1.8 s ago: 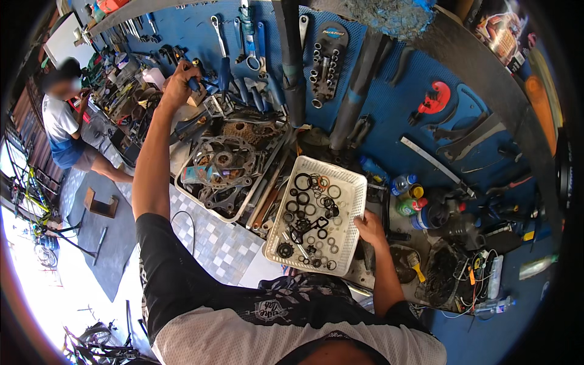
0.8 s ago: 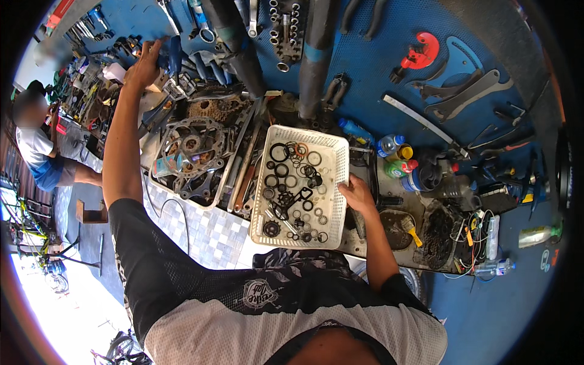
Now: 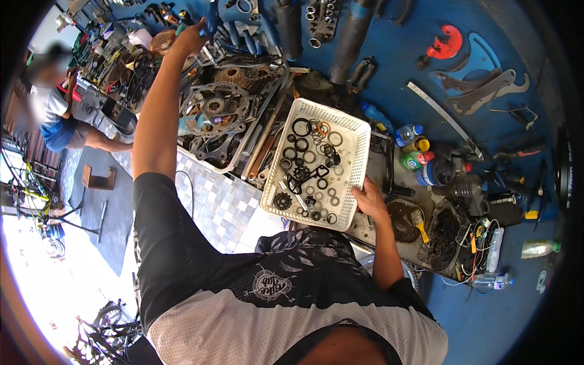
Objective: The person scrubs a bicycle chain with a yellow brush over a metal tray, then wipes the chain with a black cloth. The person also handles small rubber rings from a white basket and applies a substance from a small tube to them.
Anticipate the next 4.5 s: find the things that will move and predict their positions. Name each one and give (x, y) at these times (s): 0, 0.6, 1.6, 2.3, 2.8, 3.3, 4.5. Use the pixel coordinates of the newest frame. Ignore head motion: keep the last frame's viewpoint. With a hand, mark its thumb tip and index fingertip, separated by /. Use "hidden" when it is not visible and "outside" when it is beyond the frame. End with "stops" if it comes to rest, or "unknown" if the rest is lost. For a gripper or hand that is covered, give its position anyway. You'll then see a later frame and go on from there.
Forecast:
white plastic basket: (316, 165) (352, 176) (375, 197) (337, 183) (300, 168) (298, 166) (312, 170)
left hand: (207, 37)/(206, 19) (168, 115)/(163, 105) (213, 170)/(214, 172) (211, 171)/(213, 173) (219, 175)/(218, 175) (230, 167)/(227, 159) (249, 184)/(246, 196)
right hand: (352, 186)/(354, 175) (392, 203)/(389, 193) (408, 234)/(407, 222) (364, 214)/(364, 199) (320, 191)/(321, 176) (320, 186)/(327, 174) (466, 254)/(467, 253)

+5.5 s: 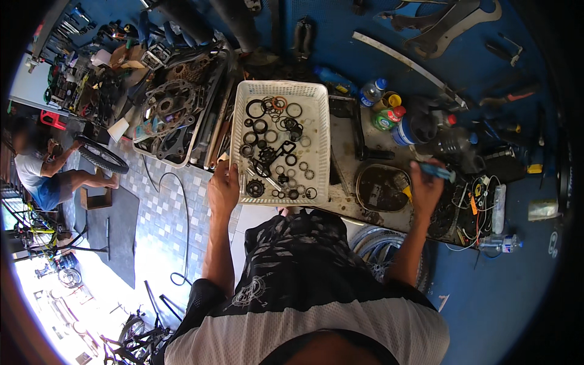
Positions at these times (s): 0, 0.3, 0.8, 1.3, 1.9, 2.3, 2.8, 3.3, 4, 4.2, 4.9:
teal grease syringe tube: (436, 171) (378, 134) (367, 123) (360, 146) (361, 143) (336, 138) (329, 139) (305, 162) (295, 122) (284, 98) (300, 95)
metal bearing ring: (250, 139) (250, 139) hidden hidden (257, 142) (249, 153) (255, 153) (254, 163) (253, 176) (248, 174) (239, 172)
left hand: (233, 165)/(230, 168) (232, 168)/(227, 160) (270, 143)/(270, 141) (271, 142)/(270, 141) (251, 146)/(253, 143) (231, 140)/(239, 151) (245, 158)/(250, 152) (276, 182)/(279, 173) (251, 177)/(255, 176) (245, 181)/(249, 180) (235, 177)/(239, 177)
right hand: (414, 166)/(426, 161) (356, 137)/(363, 127) (348, 129)/(365, 106) (349, 144)/(357, 133) (349, 142)/(355, 133) (322, 139)/(328, 128) (315, 140)/(321, 126) (283, 167)/(288, 162) (285, 125)/(293, 115) (281, 106)/(287, 99) (299, 106)/(306, 98)

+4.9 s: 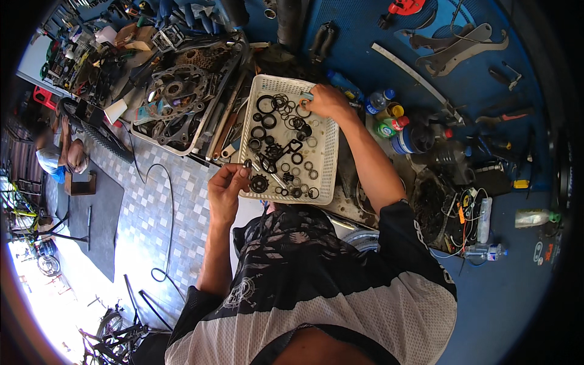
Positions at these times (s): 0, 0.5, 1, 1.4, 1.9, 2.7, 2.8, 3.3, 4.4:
teal grease syringe tube: (309, 96) (301, 96) (278, 97) (283, 101) (289, 106) (285, 122) (287, 109) (352, 141) (356, 170)
metal bearing ring: (247, 165) (245, 166) (243, 167) (242, 167) (250, 163) (245, 159) (243, 162) (260, 150) (274, 161)
left hand: (243, 170)/(246, 171) (241, 171)/(244, 172) (240, 171)/(243, 172) (238, 172)/(241, 173) (247, 170)/(249, 168) (236, 164)/(242, 161) (228, 160)/(236, 157) (241, 156)/(253, 153) (257, 176)/(268, 166)
right hand: (308, 106)/(314, 100) (304, 102)/(306, 95) (287, 100)/(274, 93) (289, 99)/(284, 92) (286, 118)/(289, 113) (284, 130)/(289, 118) (273, 118)/(283, 106) (421, 122)/(357, 146) (441, 153)/(367, 189)

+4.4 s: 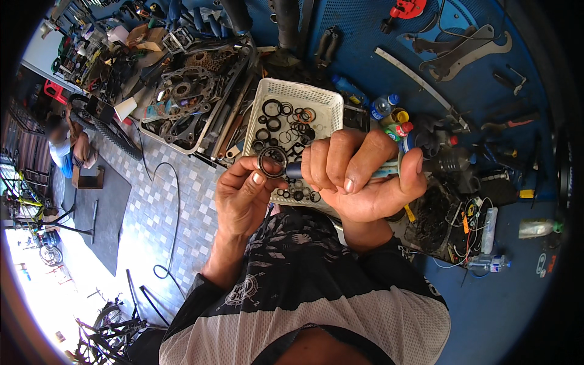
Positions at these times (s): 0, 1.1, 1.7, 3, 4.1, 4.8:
teal grease syringe tube: (345, 170) (348, 151) (335, 165) (308, 120) (303, 124) (302, 127)
metal bearing ring: (272, 162) (285, 169) (284, 164) (247, 166) (251, 158) (251, 164)
left hand: (254, 175)/(265, 166) (265, 178)/(278, 173) (269, 174)/(278, 165) (235, 172)/(243, 168) (238, 164)/(245, 162) (238, 169)/(244, 167)
right hand: (434, 154)/(356, 189) (437, 135)/(351, 178) (422, 151)/(336, 196) (294, 134)/(291, 127) (289, 139)/(286, 130) (290, 140)/(281, 129)

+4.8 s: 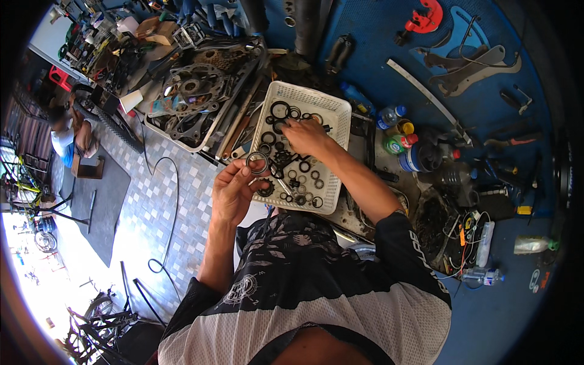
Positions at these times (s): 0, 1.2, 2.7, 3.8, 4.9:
teal grease syringe tube: (308, 129) (299, 163) (314, 144) (315, 125) (307, 121)
metal bearing ring: (257, 163) (266, 161) (273, 146) (259, 148) (268, 146)
left hand: (244, 167)/(250, 165) (256, 166)/(263, 161) (267, 155)/(267, 150) (254, 155)/(255, 152) (260, 152)/(264, 149)
right hand: (295, 141)/(287, 130) (276, 167)/(273, 155) (296, 147)/(294, 116) (302, 135)/(293, 132) (281, 133)/(285, 129)

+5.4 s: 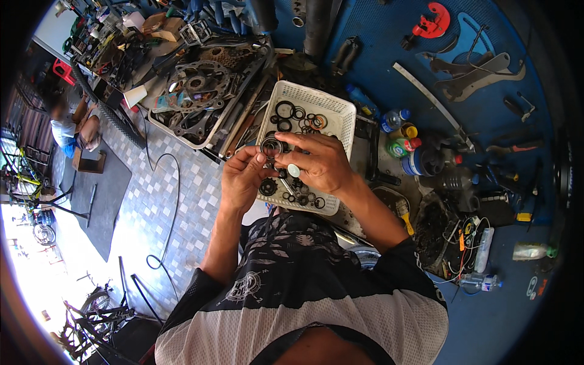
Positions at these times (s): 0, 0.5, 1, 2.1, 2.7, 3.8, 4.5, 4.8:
teal grease syringe tube: (296, 170) (303, 148) (322, 129) (297, 132) (289, 170) (302, 144) (303, 150) (307, 149)
metal bearing ring: (271, 149) (270, 158) (257, 146) (264, 148) (270, 152) stops
thin black rubber seal ring: (273, 147) (272, 153) hidden (276, 134) (271, 151) stops
left hand: (260, 156)/(267, 152) (263, 162)/(268, 159) (247, 151)/(253, 149) (252, 151)/(258, 149) (263, 157)/(269, 155) (262, 148)/(269, 149) (270, 157)/(270, 161) (261, 152)/(271, 161)
right hand: (293, 166)/(282, 159) (280, 157)/(280, 147) (302, 129)/(301, 124) (282, 137)/(283, 127) (290, 168)/(276, 158) (283, 152)/(285, 152) (285, 156)/(284, 157) (285, 157)/(285, 154)

